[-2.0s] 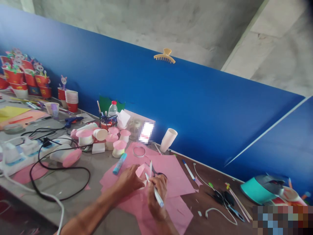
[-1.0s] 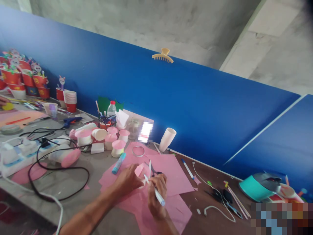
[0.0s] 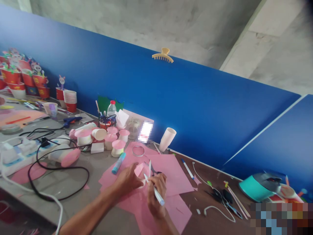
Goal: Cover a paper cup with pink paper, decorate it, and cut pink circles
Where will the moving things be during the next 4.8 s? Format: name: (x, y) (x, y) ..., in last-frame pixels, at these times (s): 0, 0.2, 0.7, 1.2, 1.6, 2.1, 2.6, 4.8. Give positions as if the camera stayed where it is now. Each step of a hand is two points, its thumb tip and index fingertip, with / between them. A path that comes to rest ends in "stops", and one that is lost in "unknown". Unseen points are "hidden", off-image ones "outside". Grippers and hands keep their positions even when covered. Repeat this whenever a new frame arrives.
left hand: (136, 181)/(140, 164) (136, 181)/(140, 165) (136, 181)/(139, 172) stops

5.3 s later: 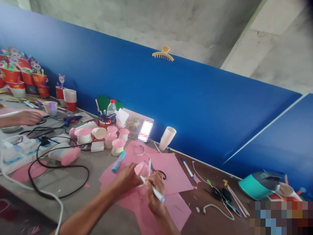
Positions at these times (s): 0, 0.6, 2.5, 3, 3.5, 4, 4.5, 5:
right hand: (150, 180)/(146, 185) (156, 178)/(151, 185) stops

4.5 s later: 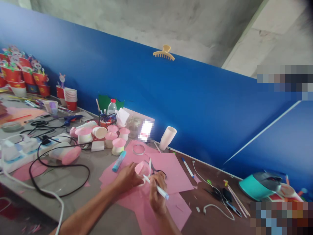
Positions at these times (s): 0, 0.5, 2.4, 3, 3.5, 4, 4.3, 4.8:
pink-covered paper cup: (141, 172) (141, 172) (142, 173) (146, 176) (143, 176) stops
white marker with blue end: (157, 188) (158, 188) (158, 182) (161, 178) (162, 179) (162, 184) stops
left hand: (138, 179)/(140, 168) (138, 180)/(140, 169) (138, 181)/(140, 171) (143, 182)/(143, 166) (141, 185)/(142, 165) (139, 181)/(141, 175) (138, 181)/(139, 178) (138, 181)/(139, 178)
right hand: (154, 178)/(149, 185) (155, 178)/(150, 184) (154, 176)/(153, 171) (158, 171)/(156, 167) (160, 172)/(155, 168) (155, 175)/(152, 175) (154, 176)/(151, 178) (153, 176)/(150, 179)

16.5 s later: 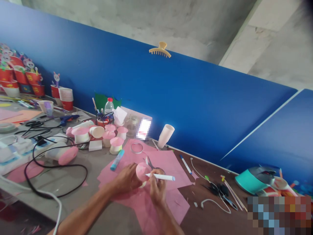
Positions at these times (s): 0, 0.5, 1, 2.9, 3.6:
right hand: (152, 172)/(149, 178) (151, 172)/(148, 178) (159, 168)/(156, 166) (151, 172)/(147, 173) (150, 172)/(146, 173)

